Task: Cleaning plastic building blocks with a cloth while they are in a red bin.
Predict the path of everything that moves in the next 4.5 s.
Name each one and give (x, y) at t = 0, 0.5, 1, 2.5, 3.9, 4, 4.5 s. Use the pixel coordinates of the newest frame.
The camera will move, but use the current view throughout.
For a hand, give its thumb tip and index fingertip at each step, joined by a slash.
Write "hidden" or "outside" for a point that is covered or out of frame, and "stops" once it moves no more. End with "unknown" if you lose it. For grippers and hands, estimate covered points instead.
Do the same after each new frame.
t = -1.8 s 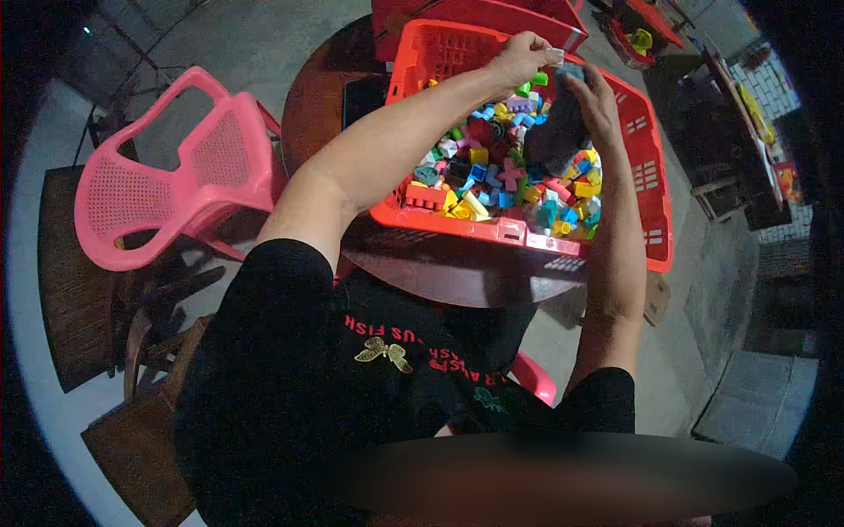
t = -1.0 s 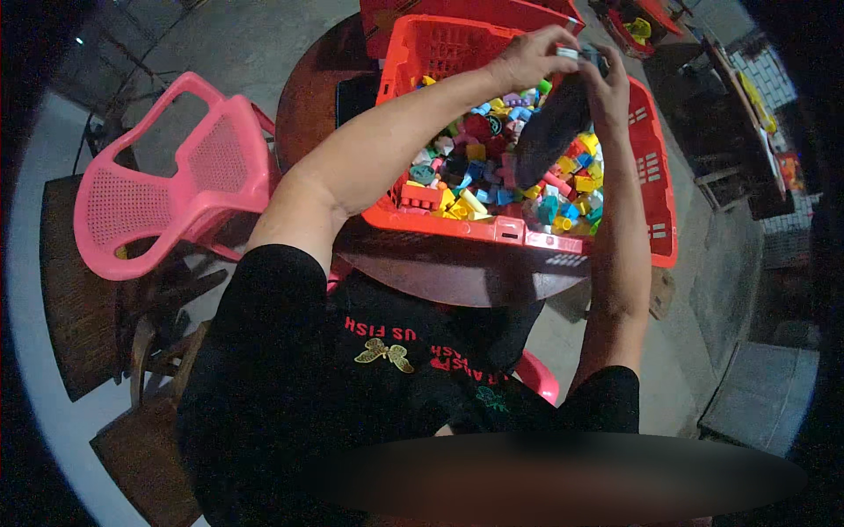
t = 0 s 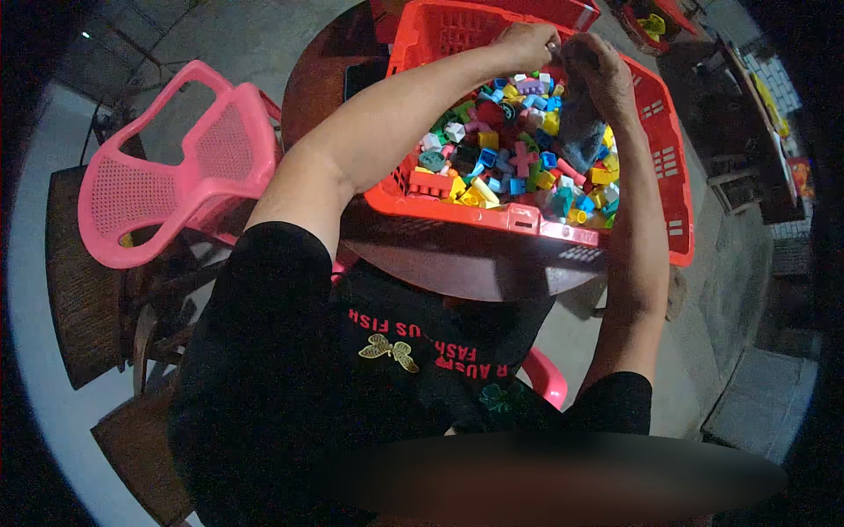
small white block: (554, 49) (563, 26) (581, 42) (585, 43) (583, 39) (578, 30) (552, 17)
left hand: (552, 54)/(555, 41) (573, 28)/(576, 39) (580, 58)/(577, 39) (590, 62)/(588, 57) (583, 48)/(580, 30) (578, 39)/(572, 33) (561, 34)/(552, 27)
right hand: (575, 61)/(577, 41) (589, 53)/(587, 42) (593, 54)/(585, 52) (608, 48)/(599, 45) (589, 61)/(585, 50) (584, 58)/(581, 48) (569, 98)/(568, 77)

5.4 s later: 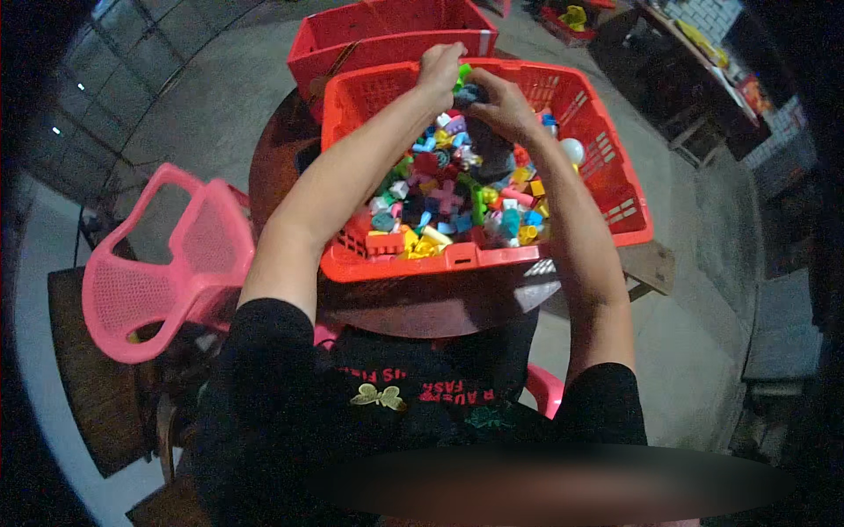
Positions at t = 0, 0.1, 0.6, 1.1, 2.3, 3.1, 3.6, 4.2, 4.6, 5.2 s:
dark gray cloth: (485, 140) (485, 134) (488, 124) (480, 133) (507, 123) (497, 123) (495, 125) (491, 123) (496, 124) (504, 123)
bright green block: (462, 75) (461, 66) (443, 60) hidden (423, 68) (434, 78) (446, 72) (441, 68) (436, 65) (463, 88)
left hand: (454, 41)/(457, 47) (462, 48)/(466, 56) (470, 80)/(463, 43) (473, 68)/(477, 65) (495, 68)/(490, 57) (494, 77)/(498, 53) (488, 75)/(494, 76) (485, 82)/(484, 77) (491, 76)/(490, 66) (499, 80)/(495, 90)
right hand: (458, 106)/(458, 81) (468, 106)/(468, 82) (490, 91)/(499, 66) (479, 102)/(477, 76) (518, 79)/(522, 66) (506, 78)/(507, 68) (501, 78)/(505, 60) (499, 77)/(500, 58) (503, 78)/(502, 64) (518, 73)/(521, 64)

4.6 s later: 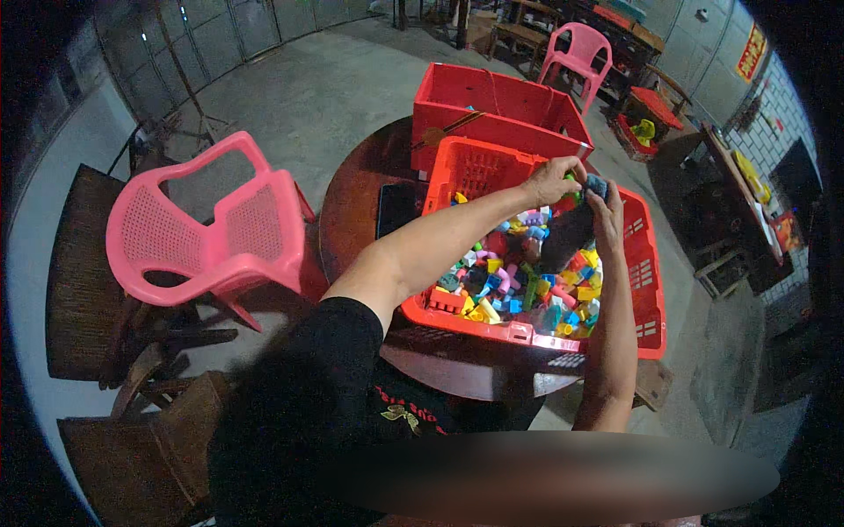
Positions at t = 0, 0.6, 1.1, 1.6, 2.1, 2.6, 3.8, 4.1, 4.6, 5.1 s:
dark gray cloth: (571, 231) (575, 231) (571, 235) (567, 238) (572, 236) (570, 230) (571, 237) (554, 227) (571, 234) (571, 235)
bright green block: (574, 184) (585, 204) (584, 199) (581, 198) (578, 196) (584, 182) (575, 205) (576, 199) stops
left hand: (580, 189)/(582, 180) (584, 194)/(577, 201) (579, 196)/(587, 187) (568, 227)/(566, 233) (578, 188)/(578, 183) (583, 176)/(582, 159) (578, 204)/(580, 194) (562, 218)/(560, 216) (583, 180)/(581, 176) (575, 205)/(581, 195)
right hand: (590, 194)/(592, 182) (601, 193)/(604, 185) (595, 192)/(602, 180) (575, 205)/(579, 189) (586, 195)/(586, 190) (592, 190)/(600, 173) (588, 198)/(596, 183) (567, 208)/(569, 183) (591, 190)/(593, 183) (583, 201)/(590, 184)

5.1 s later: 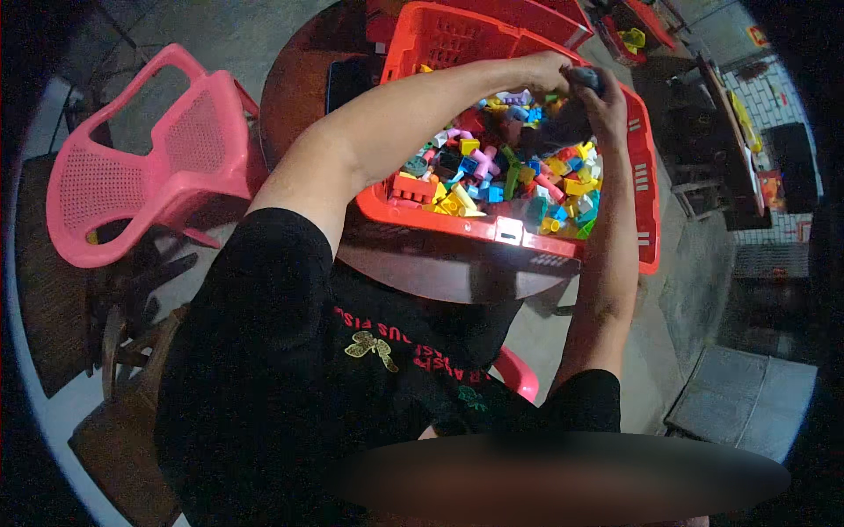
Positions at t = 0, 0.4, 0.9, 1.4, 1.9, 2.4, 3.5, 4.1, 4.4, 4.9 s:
dark gray cloth: (559, 120) (558, 119) (550, 120) (573, 134) (563, 121) (556, 103) (554, 114) (553, 113) stops
small light blue block: hidden hidden hidden hidden (547, 67) (573, 46) (564, 49) (567, 45) (566, 57) (568, 47)
left hand: (565, 88)/(572, 78) (567, 75)/(572, 69) outside (514, 133)/(519, 122) (541, 81)/(545, 72) (580, 63)/(581, 59) (566, 46)/(569, 46) (570, 50)/(574, 48) (574, 49)/(578, 52) (572, 53)/(572, 47)
right hand: (576, 84)/(584, 68) (582, 74)/(585, 66) (564, 81)/(566, 71) (593, 82)/(599, 68) (589, 74)/(596, 60) (594, 70)/(594, 61) (565, 78)/(575, 61) (576, 76)/(587, 62) (584, 69)/(588, 59) (585, 69)/(594, 58)

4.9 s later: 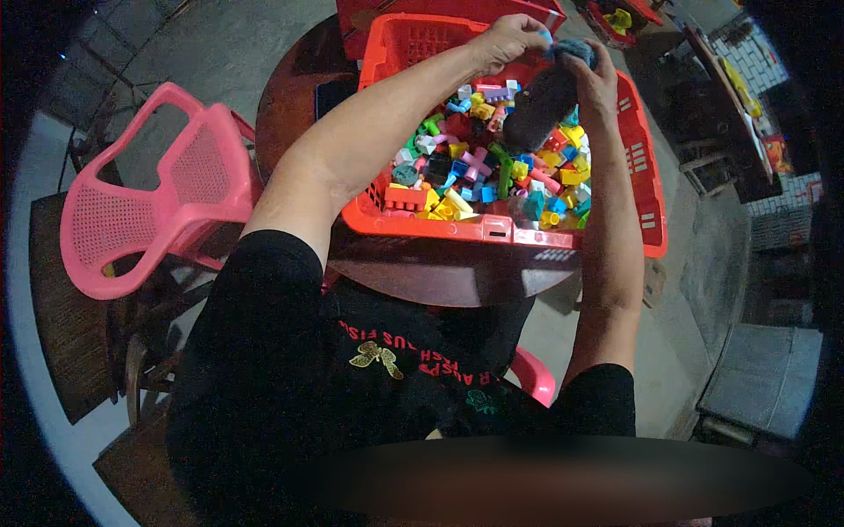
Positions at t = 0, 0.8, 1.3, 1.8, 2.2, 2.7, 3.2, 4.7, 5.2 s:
dark gray cloth: (543, 100) (537, 126) (547, 112) (547, 122) (550, 113) (552, 115) (542, 103) (564, 114) (552, 110)
small light blue block: (546, 37) (515, 3) hidden hidden hidden hidden hidden hidden hidden
long lavender block: (494, 92) (494, 92) (494, 92) hidden hidden hidden (573, 42) (553, 58) (545, 37)
left hand: (551, 42)/(551, 36) outside (511, 57)/(518, 45) (489, 134)/(490, 120) (486, 116)/(491, 107) (509, 100)/(510, 97) (581, 48)/(577, 50) (547, 73)/(553, 55) (552, 41)/(550, 31)
right hand: (564, 56)/(573, 43) (532, 81)/(536, 67) (552, 61)/(553, 50) (555, 72)/(563, 53) (555, 71)/(563, 54) (556, 71)/(567, 57) (584, 49)/(567, 44) (568, 55)/(580, 42) (550, 66)/(556, 53)

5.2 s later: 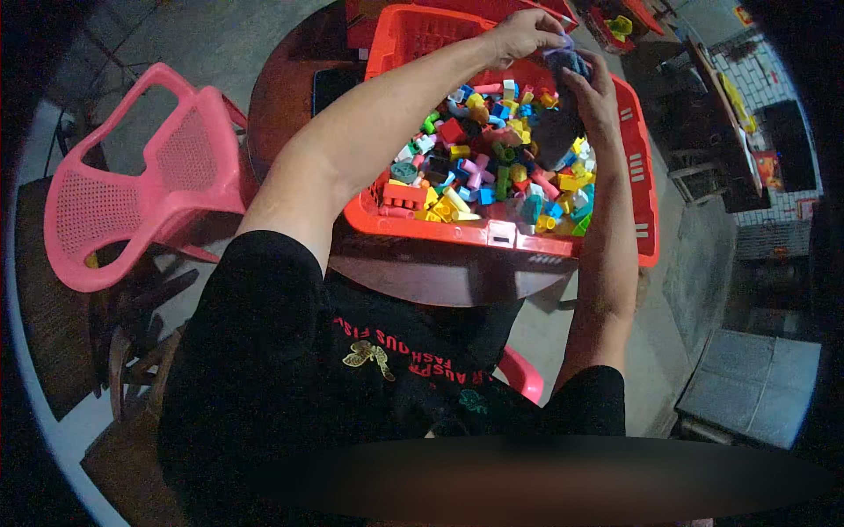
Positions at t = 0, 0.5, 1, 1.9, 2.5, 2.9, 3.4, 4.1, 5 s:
dark gray cloth: (559, 116) (560, 111) (561, 129) (577, 142) (563, 141) (583, 154) (567, 134) (554, 117) (555, 120)
long lavender block: (562, 43) (579, 44) (580, 61) (582, 89) hidden hidden hidden hidden hidden
left hand: (566, 47)/(564, 37) (570, 47)/(579, 33) (524, 97)/(549, 78) (563, 78)/(583, 57) (564, 77)/(567, 76) (543, 120)/(541, 120) (530, 109)/(535, 100) (556, 73)/(554, 56) (571, 46)/(572, 51)
right hand: (562, 72)/(568, 59) (583, 66)/(577, 57) (557, 90)/(564, 77) (581, 85)/(583, 71) (579, 67)/(579, 58) (593, 82)/(594, 67) (580, 74)/(585, 66) (571, 74)/(575, 56) (581, 68)/(585, 51)

